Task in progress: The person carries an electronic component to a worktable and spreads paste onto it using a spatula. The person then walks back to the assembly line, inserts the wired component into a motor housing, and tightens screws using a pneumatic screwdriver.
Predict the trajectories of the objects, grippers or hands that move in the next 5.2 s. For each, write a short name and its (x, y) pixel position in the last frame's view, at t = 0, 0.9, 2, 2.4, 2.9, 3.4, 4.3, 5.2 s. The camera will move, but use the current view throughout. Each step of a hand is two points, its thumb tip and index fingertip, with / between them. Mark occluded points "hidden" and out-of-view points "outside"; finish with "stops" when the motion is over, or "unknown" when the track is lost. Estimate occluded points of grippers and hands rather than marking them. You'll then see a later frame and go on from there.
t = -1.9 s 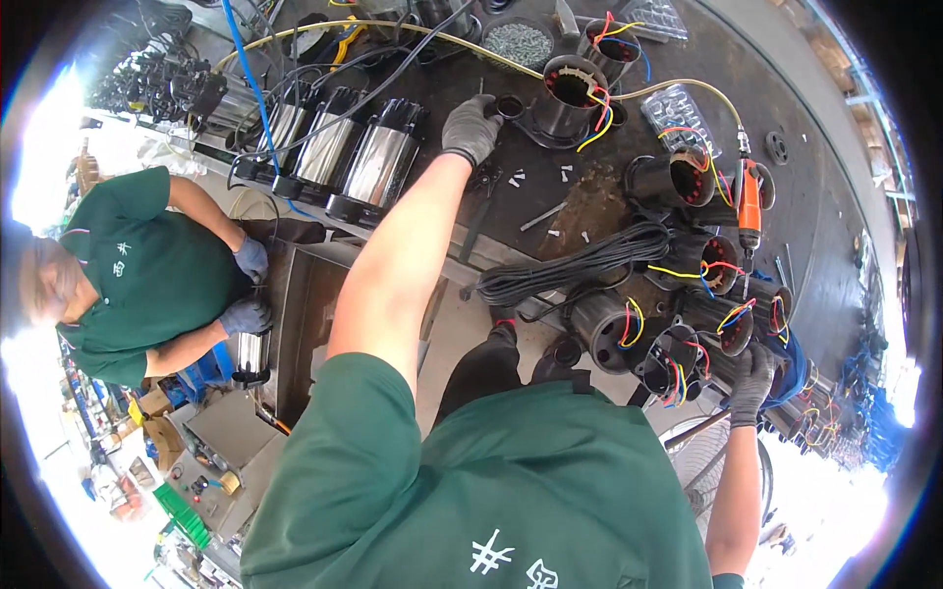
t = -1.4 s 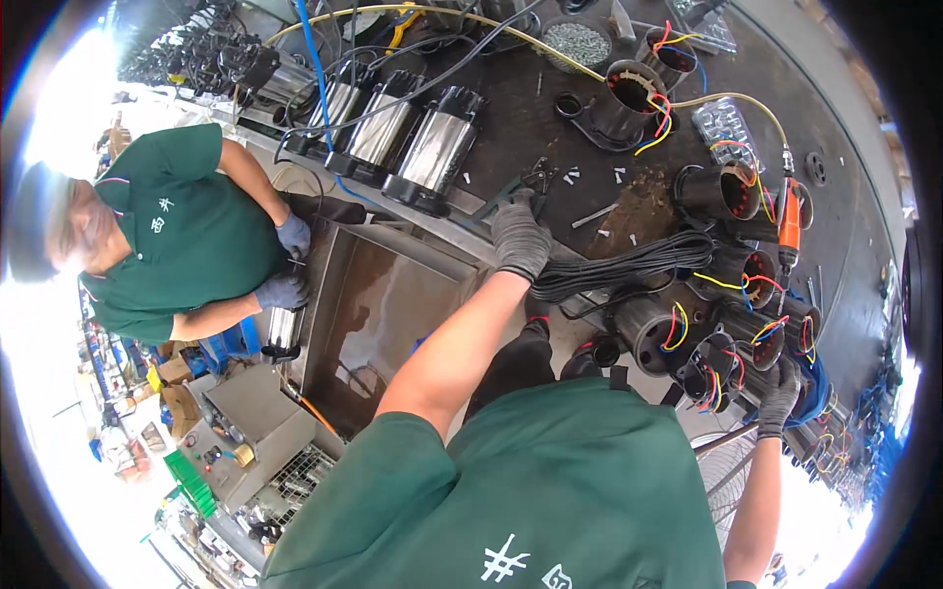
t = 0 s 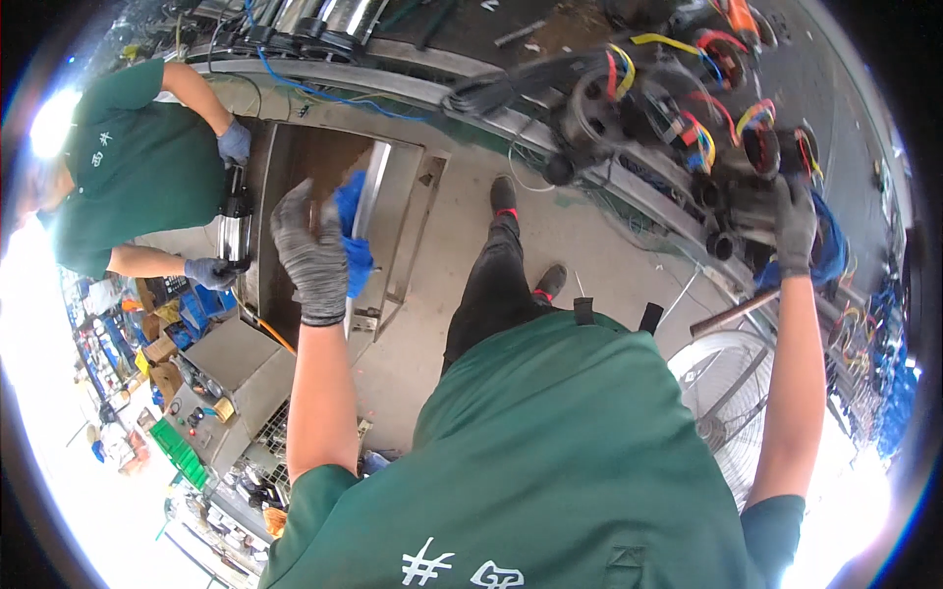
open motor housing with colored wires: (754, 211) (745, 195) (746, 217) (742, 230) (746, 241) (749, 249) stops
open motor housing with colored wires: (793, 152) (793, 152) (793, 152) (793, 152) (793, 152) (790, 148) (822, 164) (838, 170)
left hand: (334, 202)/(312, 185) (302, 264)/(296, 261) (317, 266)/(312, 259) (323, 266)/(320, 255) (314, 283)/(303, 275) (403, 295)/(376, 285) (432, 321)/(417, 310) (445, 334)/(432, 327)
right hand: (780, 182)/(783, 184) (776, 166)/(771, 146) (769, 189)/(776, 186) (754, 224)/(760, 217) (751, 237)/(765, 211) (791, 170)/(805, 120) (823, 166)/(833, 145) (783, 180)/(790, 120)

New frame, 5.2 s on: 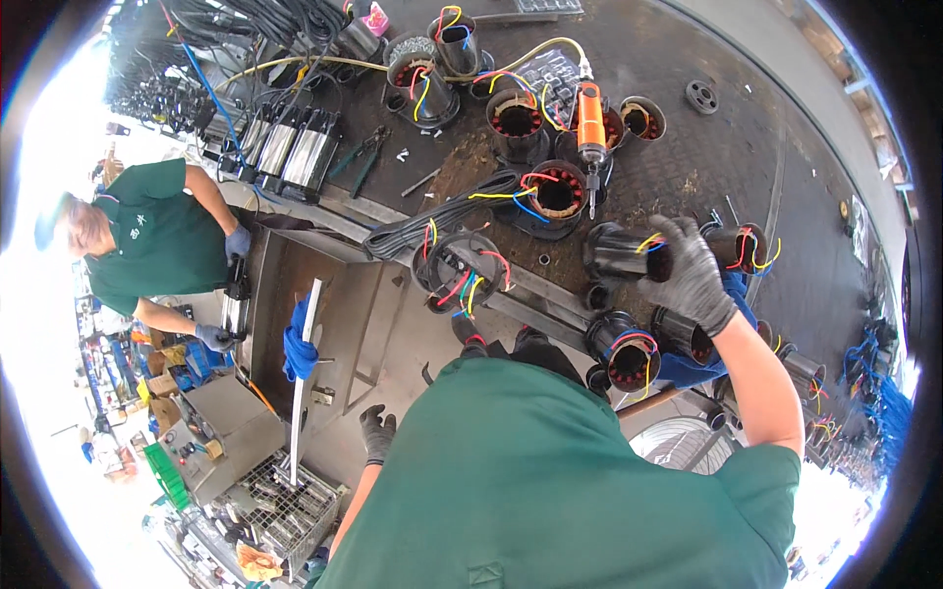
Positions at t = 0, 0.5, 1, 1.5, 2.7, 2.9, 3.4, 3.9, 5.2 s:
coiled black power cable: (435, 221) (435, 221) (435, 221) (435, 221) (435, 221) (435, 221) (438, 214) (403, 251) (458, 212)
black pump cap with wired component: (464, 272) (464, 272) (464, 272) (464, 272) (558, 344) (559, 340) (539, 329) stops
motor housing with perforated cover: (436, 268) (436, 268) (436, 268) (468, 267) (508, 287) (530, 295) (514, 293) stops
open motor housing with colored wires: (626, 253) (680, 239) stops
left hand: (388, 415)/(378, 407) (391, 406)/(382, 397) (401, 340)/(396, 330) (456, 291)/(450, 268) (485, 328)/(482, 318) (507, 337)/(504, 323) (442, 228)/(438, 197) (400, 305)/(385, 280) (379, 186)/(366, 171)
right hand: (651, 283)/(658, 218) (691, 253)/(695, 210) (591, 321)/(595, 282) (485, 324)/(515, 235) (548, 383)/(637, 317) (557, 376)/(618, 310) (549, 365)/(573, 288) (546, 366)/(567, 284) (538, 358)/(581, 283)

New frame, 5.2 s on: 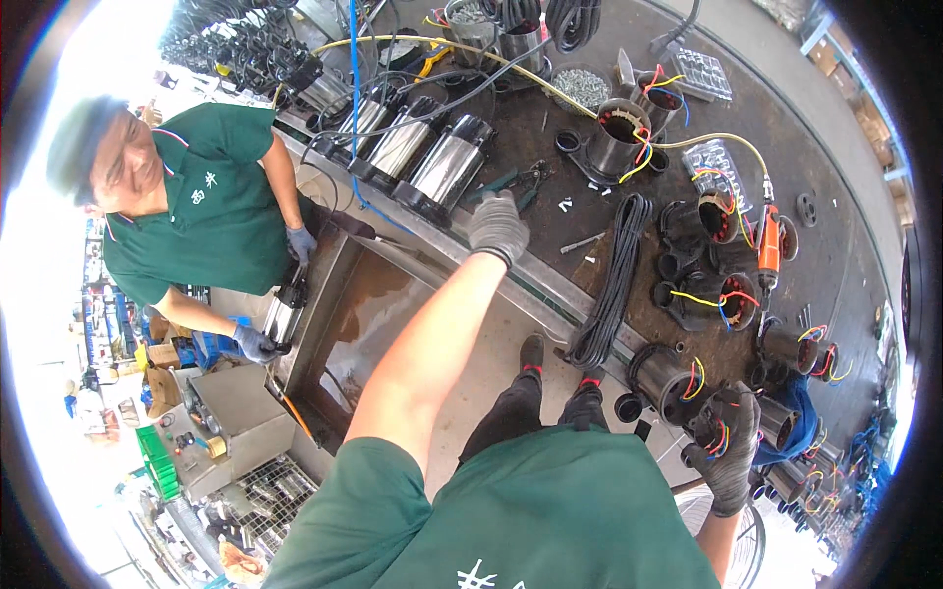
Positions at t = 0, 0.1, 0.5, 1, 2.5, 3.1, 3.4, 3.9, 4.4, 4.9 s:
green-handled crimping pliers: (519, 184) (519, 184) (568, 204) (514, 192) (545, 206) stops
left hand: (523, 228)/(507, 206) (511, 228)/(495, 208) (572, 251)/(559, 237) (531, 234)/(513, 216) (561, 357)/(562, 336) (535, 361)/(536, 345) (525, 361)/(525, 348) (508, 359)/(510, 347) (595, 319)/(578, 285) (622, 302)/(616, 259)
right hand: (689, 447)/(745, 391) (688, 446)/(745, 390) (692, 448)/(743, 389) (690, 452)/(743, 393) (698, 439)/(752, 381) (696, 438)/(761, 385) (704, 444)/(763, 397) (730, 449)/(764, 399) (763, 445)/(762, 416) (745, 470)/(748, 449)

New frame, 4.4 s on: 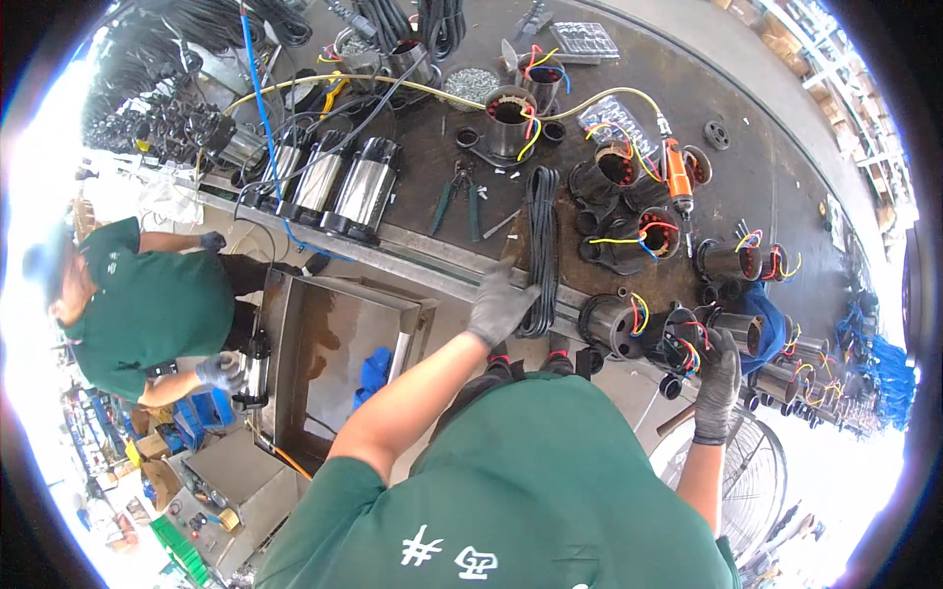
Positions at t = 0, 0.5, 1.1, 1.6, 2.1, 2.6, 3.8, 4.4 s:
stainless steel pump with black ends: (364, 190) (364, 190) (364, 190) (364, 190) (364, 190) (364, 190) (419, 200) (406, 199)
left hand: (534, 289)/(510, 264) (556, 267)/(539, 230) (473, 376)/(466, 370) (444, 476)/(447, 475) (457, 487)/(458, 484) (444, 372)/(439, 360) (469, 247)/(469, 246) (394, 226)/(396, 208)
right hand: (732, 356)/(724, 331) (724, 383)/(721, 365) (681, 409)/(682, 392) (632, 377)/(633, 369) (617, 380)/(619, 362) (655, 361)/(656, 358) (658, 412)/(659, 417) (652, 444)/(650, 448)

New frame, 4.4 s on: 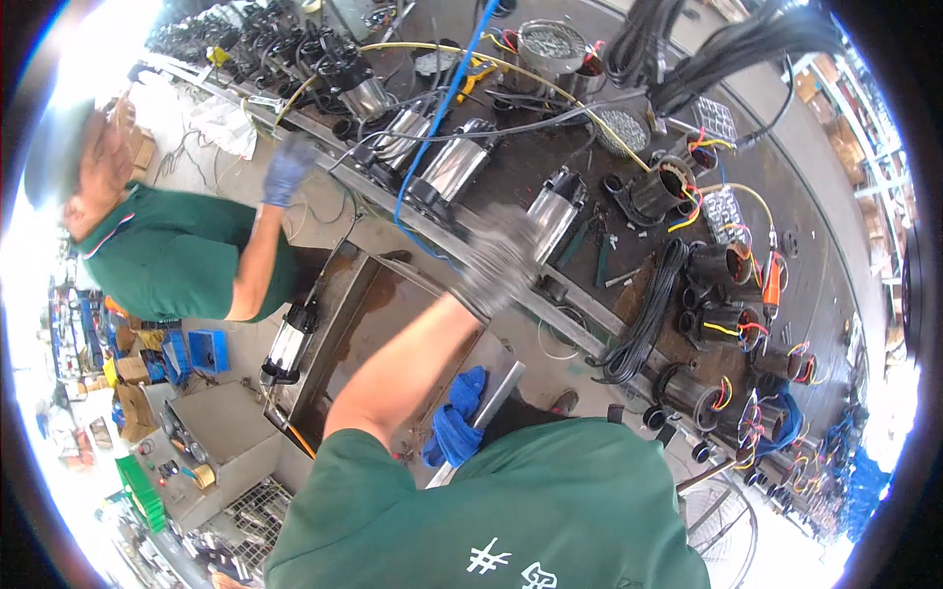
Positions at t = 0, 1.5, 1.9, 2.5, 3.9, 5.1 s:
left hand: (525, 248)/(530, 230) (445, 215)/(458, 210) (459, 194)/(466, 188) (469, 184)/(460, 189) (458, 182)/(456, 186) (607, 290)/(613, 284)

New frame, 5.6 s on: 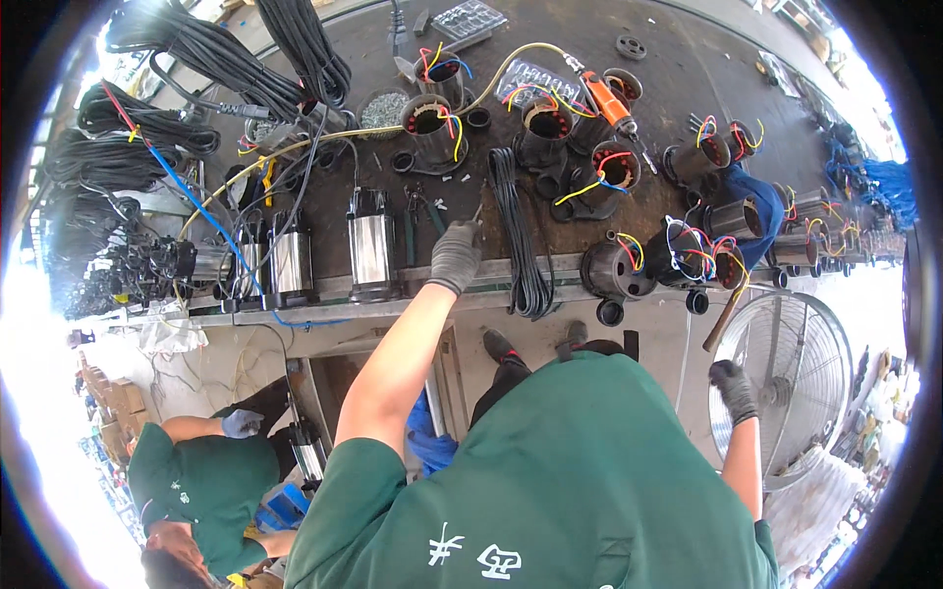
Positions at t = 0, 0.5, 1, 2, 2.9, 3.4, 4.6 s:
orange pneumatic screwdriver: (607, 103) (607, 103) (607, 103) (626, 97) (806, 205) (780, 188) (820, 196)
left hand: (471, 242)/(475, 228) (460, 274)/(461, 273) (504, 373)/(499, 363) (508, 383)/(499, 372) (683, 308)/(679, 293) (665, 303)/(661, 286) (716, 249)/(712, 241)
right hand: (713, 367)/(711, 366) (655, 133)/(648, 121) (576, 80)/(581, 88) (604, 86)/(605, 89) (780, 170)/(748, 144) (742, 166)/(721, 150) (798, 174)/(779, 144)

